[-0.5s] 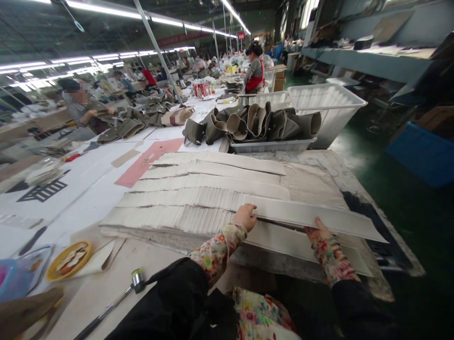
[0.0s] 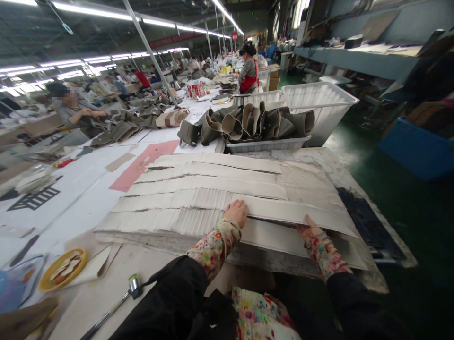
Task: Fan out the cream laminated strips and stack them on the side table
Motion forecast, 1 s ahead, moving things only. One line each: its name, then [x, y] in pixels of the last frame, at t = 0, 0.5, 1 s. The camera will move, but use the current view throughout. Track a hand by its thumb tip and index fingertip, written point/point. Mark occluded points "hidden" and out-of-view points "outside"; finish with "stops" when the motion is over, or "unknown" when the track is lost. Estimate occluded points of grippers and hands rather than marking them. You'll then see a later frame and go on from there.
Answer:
right hand: [303, 217]/[305, 216] [318, 231]/[316, 232] [310, 230]/[309, 227]

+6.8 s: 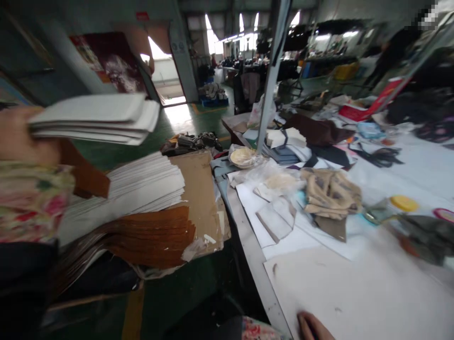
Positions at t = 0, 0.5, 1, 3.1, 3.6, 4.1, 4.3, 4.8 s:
stack of cream strips with brown backing: hidden [336, 124] hidden outside outside outside outside outside

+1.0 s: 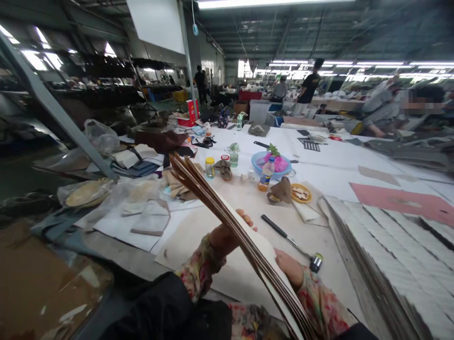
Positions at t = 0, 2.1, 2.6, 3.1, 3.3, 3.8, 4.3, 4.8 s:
stack of cream strips with brown backing: [250, 246] [243, 270] [245, 282] [231, 275] [232, 276] [238, 279] [242, 284] [243, 284]
left hand: [231, 220]/[242, 219] [207, 232]/[214, 234] unknown
right hand: [273, 259]/[259, 258] [277, 296]/[271, 286] [247, 265]/[245, 249] [239, 268]/[239, 258] [243, 269]/[241, 262] [214, 285]/[215, 258] stops

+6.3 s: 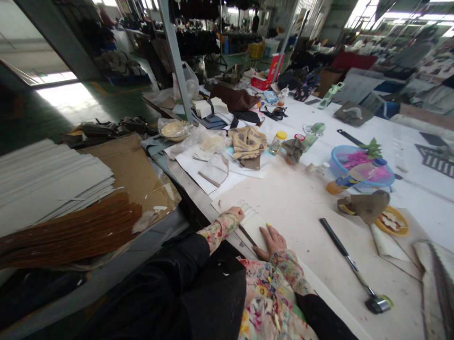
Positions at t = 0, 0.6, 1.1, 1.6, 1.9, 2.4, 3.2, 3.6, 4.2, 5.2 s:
stack of cream strips with brown backing: [284, 261] [284, 261] [285, 262] [286, 263] [286, 262] [287, 262] [287, 263] [286, 263] [287, 266] [289, 269]
left hand: [244, 216]/[242, 218] [244, 219]/[240, 213] [243, 216]/[241, 216] [244, 217]/[241, 218] [243, 216]/[240, 211] [244, 212]/[241, 215] [243, 215]/[240, 211] [255, 225]/[254, 227] [245, 215]/[242, 216] [247, 216]/[244, 217]
right hand: [258, 247]/[262, 228] [259, 249]/[263, 230] [260, 250]/[263, 231] [262, 251]/[265, 233] [261, 250]/[265, 232] [262, 250]/[266, 232] [268, 256]/[271, 236] [269, 255]/[271, 236] [270, 257]/[271, 238] [273, 261]/[274, 241]

